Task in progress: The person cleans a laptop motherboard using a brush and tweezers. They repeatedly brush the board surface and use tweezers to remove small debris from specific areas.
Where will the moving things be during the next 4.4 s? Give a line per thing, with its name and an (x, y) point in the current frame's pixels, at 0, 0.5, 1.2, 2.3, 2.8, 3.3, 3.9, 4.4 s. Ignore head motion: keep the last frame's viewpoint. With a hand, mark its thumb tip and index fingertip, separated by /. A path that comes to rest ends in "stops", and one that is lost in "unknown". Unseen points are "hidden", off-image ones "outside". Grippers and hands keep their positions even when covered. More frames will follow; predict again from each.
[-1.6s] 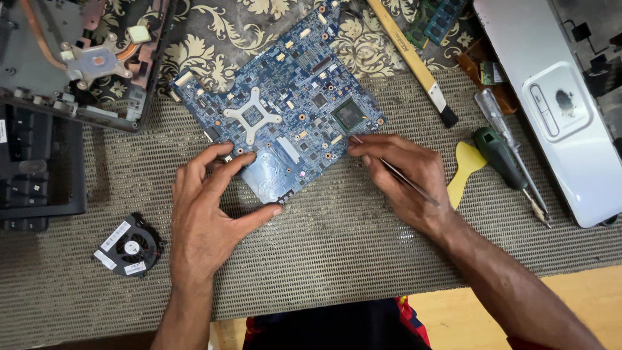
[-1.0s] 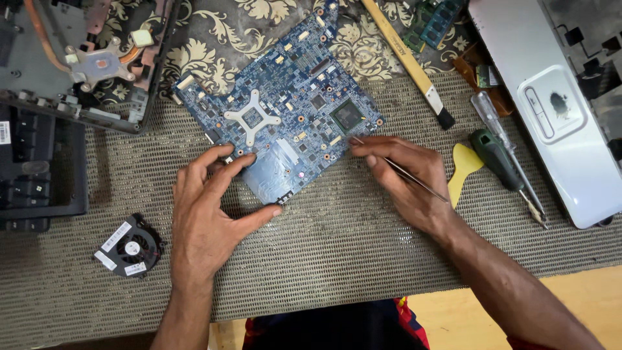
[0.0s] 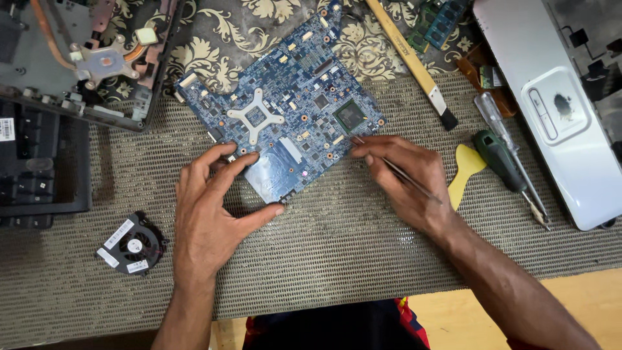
metal tweezers: (398, 170) (403, 168) (403, 169) hidden (375, 91) stops
right hand: (369, 157)/(354, 155) (369, 157)/(355, 152) (370, 157)/(357, 151) (436, 112)/(407, 98) (343, 141)/(365, 77) (345, 141)/(362, 78) stops

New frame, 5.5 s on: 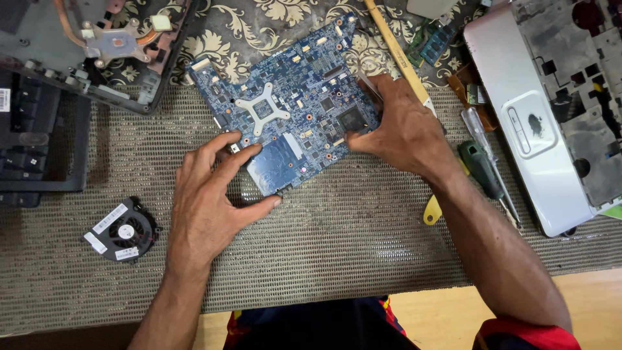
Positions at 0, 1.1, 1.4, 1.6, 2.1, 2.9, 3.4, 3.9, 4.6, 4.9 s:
blue laptop motherboard: (288, 104) (287, 105) (288, 104) (287, 104) (287, 104) (299, 112) (297, 116) stops
metal tweezers: (377, 93) (376, 95) (378, 95) (377, 94) (376, 94) (431, 103) (425, 129) stops
long wooden-handled brush: (401, 57) (401, 57) (401, 57) (401, 57) (401, 57) (401, 57) (401, 57) (400, 59) outside outside
left hand: (276, 206)/(258, 149) (277, 205)/(258, 148) (277, 205)/(258, 149) (277, 204)/(257, 149) (277, 204)/(257, 148) (265, 204)/(242, 140) (256, 201)/(232, 138) (258, 199)/(233, 134) stops
right hand: (347, 140)/(366, 89) (347, 136)/(366, 87) (348, 141)/(366, 84) (348, 138)/(365, 87) (345, 140)/(363, 86) (438, 114)/(437, 93) (530, 101)/(525, 85) (443, 117)/(437, 90) outside outside

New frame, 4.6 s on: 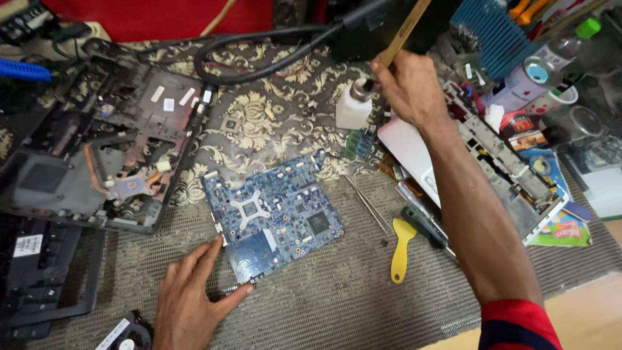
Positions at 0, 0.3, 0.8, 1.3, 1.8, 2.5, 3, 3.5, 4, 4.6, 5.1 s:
long wooden-handled brush: (401, 37) (396, 39) (408, 46) (407, 171) (412, 248) (380, 186) (359, 202) (321, 177) (366, 179) (380, 196) (360, 175)
left hand: (248, 290)/(219, 238) (249, 291)/(220, 238) (248, 289)/(219, 237) (253, 291)/(226, 239) (252, 289)/(229, 238) (254, 286)/(228, 238) (252, 286)/(228, 239) (253, 285)/(230, 237) (252, 287)/(231, 239) (253, 287)/(236, 244) (253, 286)/(236, 244)
right hand: (375, 63)/(382, 79) (373, 65)/(372, 69) (387, 63)/(386, 59) (336, 223)/(334, 217) (310, 238)/(306, 239) (305, 214)/(311, 210) (303, 239)/(303, 244) (306, 237)/(307, 242) (299, 237)/(293, 233) (296, 209)/(298, 215) (308, 208)/(296, 223)

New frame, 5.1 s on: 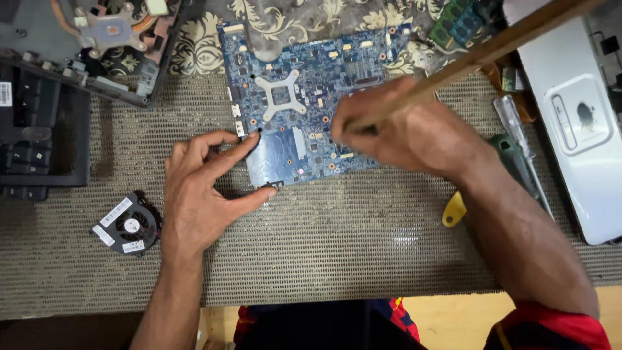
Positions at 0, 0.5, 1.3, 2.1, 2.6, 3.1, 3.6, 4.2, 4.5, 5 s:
long wooden-handled brush: (466, 63) (412, 46) (413, 75) (429, 69) (438, 86) (436, 71) (457, 66) (472, 90) (514, 92) (476, 240)
right hand: (369, 108)/(342, 128) (347, 125)/(341, 123) (337, 140)/(331, 140) (362, 138)/(357, 139) (344, 134)/(340, 132) (370, 115)/(353, 140) (358, 148)/(360, 151) (430, 130)/(375, 172) (374, 124)/(370, 139) (389, 147)/(376, 152)

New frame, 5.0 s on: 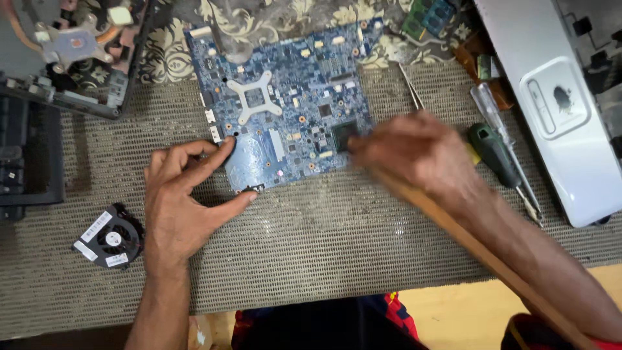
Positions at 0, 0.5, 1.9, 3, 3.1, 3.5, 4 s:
long wooden-handled brush: (457, 233) (459, 224) (451, 217) (420, 112) (325, 190) (305, 187) (298, 166)
left hand: (252, 195)/(231, 143) (252, 196)/(232, 144) (252, 195)/(232, 144) (239, 183)/(221, 139) (239, 182)/(221, 138) (246, 186)/(226, 144) (247, 183)/(226, 144)
right hand: (368, 145)/(353, 151) (376, 119)/(359, 128) (360, 123)/(360, 139) (416, 129)/(382, 123) (409, 151)/(364, 132) (370, 154)/(341, 124) (372, 141)/(337, 114)

